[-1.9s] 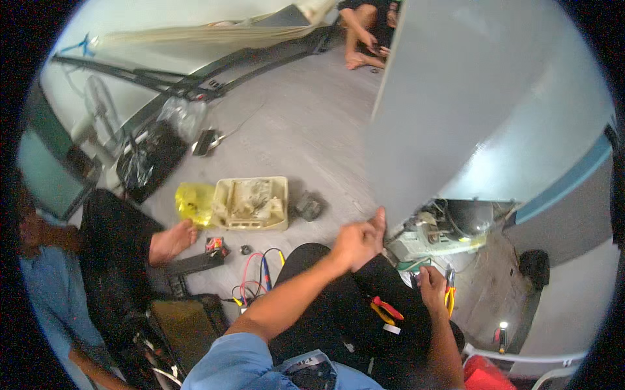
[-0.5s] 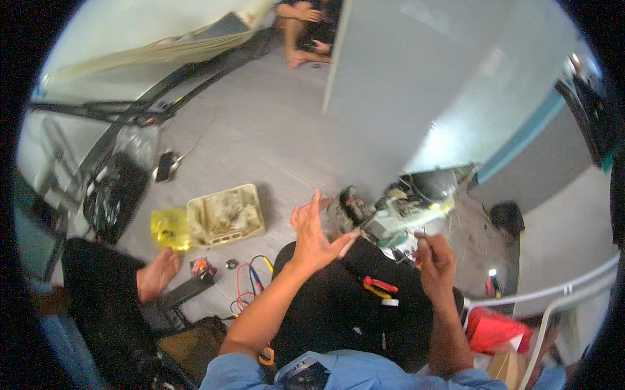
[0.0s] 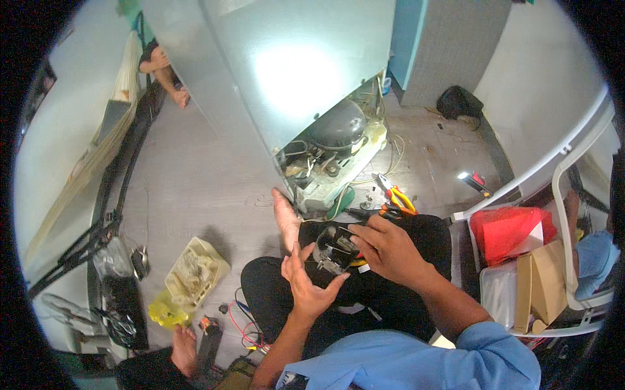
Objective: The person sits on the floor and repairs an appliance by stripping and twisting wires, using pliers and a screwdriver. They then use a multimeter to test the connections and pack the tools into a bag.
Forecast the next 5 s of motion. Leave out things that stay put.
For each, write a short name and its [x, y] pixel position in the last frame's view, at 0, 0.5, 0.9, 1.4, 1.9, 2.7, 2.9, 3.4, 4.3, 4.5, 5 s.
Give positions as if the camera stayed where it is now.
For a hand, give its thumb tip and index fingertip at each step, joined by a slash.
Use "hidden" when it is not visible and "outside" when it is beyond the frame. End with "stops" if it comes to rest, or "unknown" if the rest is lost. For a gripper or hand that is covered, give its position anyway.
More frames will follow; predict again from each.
black plastic relay cover: [332, 252] [357, 247] [368, 234] [393, 224] [419, 204] [394, 164] [392, 173] [382, 183] [326, 312] [312, 325] hidden
left hand: [346, 276]/[295, 244] [357, 276]/[320, 240] [350, 260]/[324, 222] [379, 245]/[346, 203] [340, 242]/[331, 221] [241, 260]/[228, 250] [251, 251]/[242, 241] [256, 246]/[250, 239] [327, 298]/[307, 264] [321, 316]/[288, 279] outside
right hand: [358, 241]/[353, 229] [371, 241]/[370, 229] [382, 235]/[384, 223] [384, 246]/[396, 219] [410, 224]/[423, 204] [385, 185]/[396, 160] [393, 186]/[403, 158] [393, 187]/[397, 155] [347, 297]/[311, 243] [342, 306]/[296, 256] [370, 174]/[371, 166]

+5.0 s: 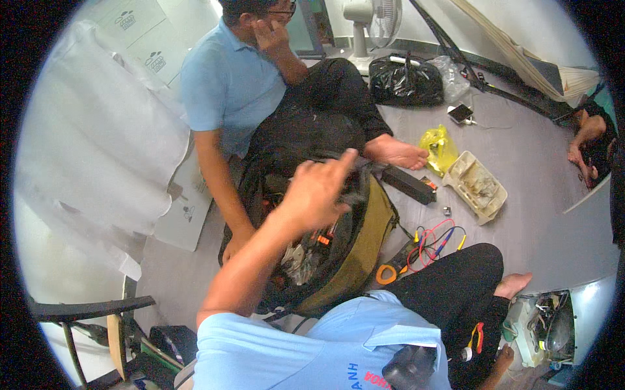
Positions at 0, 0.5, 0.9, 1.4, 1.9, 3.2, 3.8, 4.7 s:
silver locking pliers: [296, 259] [296, 259] [278, 216] [286, 194] [486, 271] [556, 349] [560, 326] [299, 220]
left hand: [343, 207]/[349, 150] [287, 270]/[293, 247] [293, 251]/[280, 247] [277, 219]/[270, 199] [462, 219]/[471, 190] [472, 332]/[470, 327] [486, 326]/[484, 323] [297, 243]/[279, 224]
right hand: [502, 346]/[506, 346] [498, 355]/[500, 355] [498, 354]/[501, 354] [499, 346]/[506, 344] [467, 300]/[505, 268] [524, 335]/[532, 322] [538, 314]/[528, 313] [520, 348]/[508, 344]

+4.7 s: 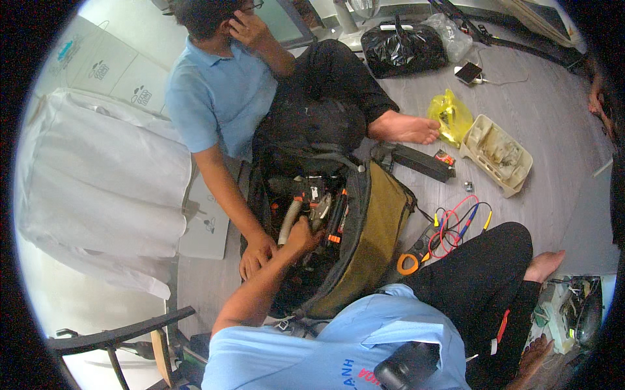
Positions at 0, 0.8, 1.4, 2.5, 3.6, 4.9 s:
silver locking pliers: [319, 212] [318, 225] hidden hidden hidden hidden
yellow wire: hidden hidden [369, 209] [536, 275] [547, 297] [548, 346]
red and yellow pliers: [521, 364] [521, 364] [521, 364] [521, 364] [521, 364] [542, 383]
left hand: [323, 233]/[304, 216] [277, 202]/[269, 199] [447, 140]/[426, 127] [551, 165]/[549, 165] [539, 258]/[554, 240] [564, 346]/[564, 342]
right hand: [552, 340]/[542, 334] [542, 338]/[535, 334] [510, 308]/[518, 281] [505, 369]/[504, 364] [510, 366]/[508, 362] [545, 376]/[547, 372]

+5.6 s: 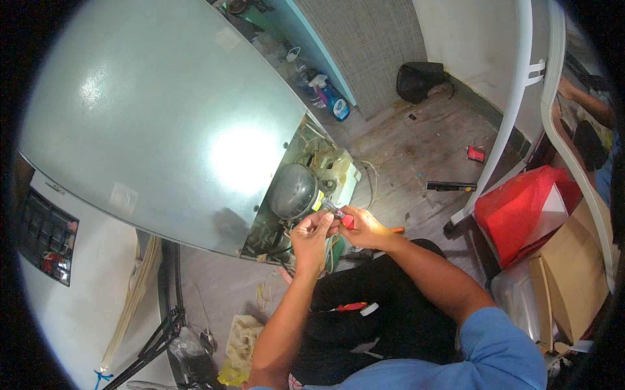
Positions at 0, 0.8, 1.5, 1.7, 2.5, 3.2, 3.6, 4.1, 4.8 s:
yellow wire: [330, 249] [309, 293] [300, 300] [299, 300] [297, 264] [295, 261] [306, 269] [306, 268] [279, 266]
red and yellow pliers: [340, 215] [385, 225] [382, 234] stops
translucent wiring connector: hidden [275, 261] [270, 252] [269, 250] [263, 250] [271, 251] [279, 250] [281, 255] [276, 257]
left hand: [329, 215]/[330, 214] [285, 291]/[291, 291] [283, 297]/[288, 295] [283, 302]/[289, 300] [273, 265]/[275, 260] [276, 264]/[277, 261] [280, 262]/[280, 260] [281, 263]/[281, 259] [280, 268]/[277, 266]
right hand: [338, 227]/[339, 219] [387, 236]/[393, 221] [278, 260]/[273, 247] [273, 255]/[272, 246] [269, 258]/[269, 254] [274, 245]/[271, 244] [279, 251]/[277, 250] [277, 250]/[272, 253] [275, 247]/[277, 245]

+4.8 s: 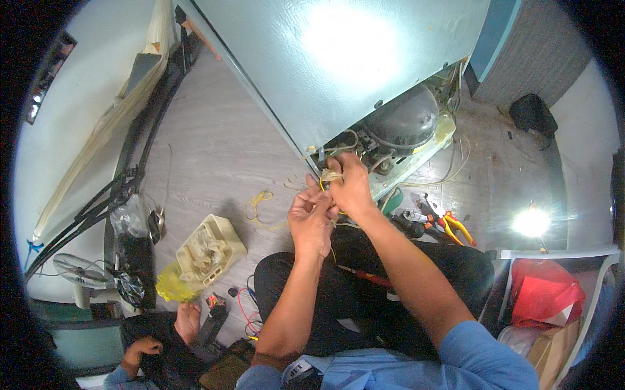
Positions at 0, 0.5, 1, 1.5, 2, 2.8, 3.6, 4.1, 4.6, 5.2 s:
yellow wire: [323, 189] [324, 189] [317, 183] [319, 181] [337, 184] [333, 196] [343, 208] [332, 225] stops
translucent wiring connector: [330, 176] [327, 174] [328, 172] [327, 172] [327, 174] [316, 180] stops
left hand: [325, 193]/[321, 187] [321, 189]/[324, 190] [319, 189]/[322, 190] [323, 185]/[325, 185] [326, 178]/[326, 181] [322, 188]/[321, 190] [324, 192]/[324, 193] [320, 190]/[318, 188] stops
right hand: [331, 161]/[331, 159] [327, 159]/[324, 157] [342, 163]/[347, 162] [344, 156]/[347, 155] [344, 194]/[350, 189] [334, 199]/[343, 197] [349, 212]/[351, 215] [326, 188]/[328, 185] [326, 186]/[325, 186] [325, 184]/[322, 187]

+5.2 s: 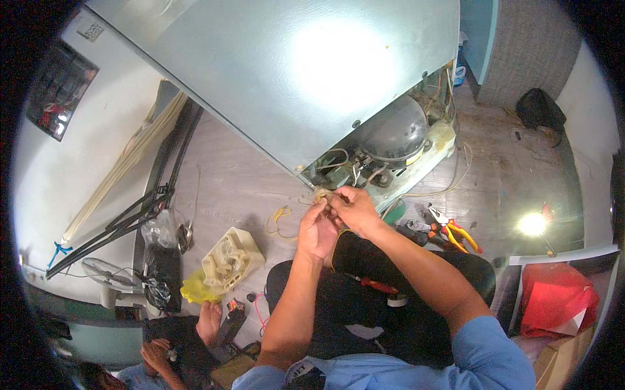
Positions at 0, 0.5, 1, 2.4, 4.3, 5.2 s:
yellow wire: [336, 234] [343, 238] [344, 236] [342, 194] [337, 241] [324, 196]
red and yellow pliers: [451, 229] [451, 229] [451, 229] [451, 229] [451, 229] [468, 195]
left hand: [321, 200]/[326, 199] [317, 198]/[315, 200] [314, 202]/[304, 194] [298, 195]/[301, 196] [333, 209]/[335, 208] [331, 209]/[332, 206]
right hand: [329, 198]/[327, 201] [330, 203]/[332, 201] [337, 199]/[338, 196] [347, 190]/[355, 191] [340, 222]/[349, 220] [465, 190]/[458, 187]

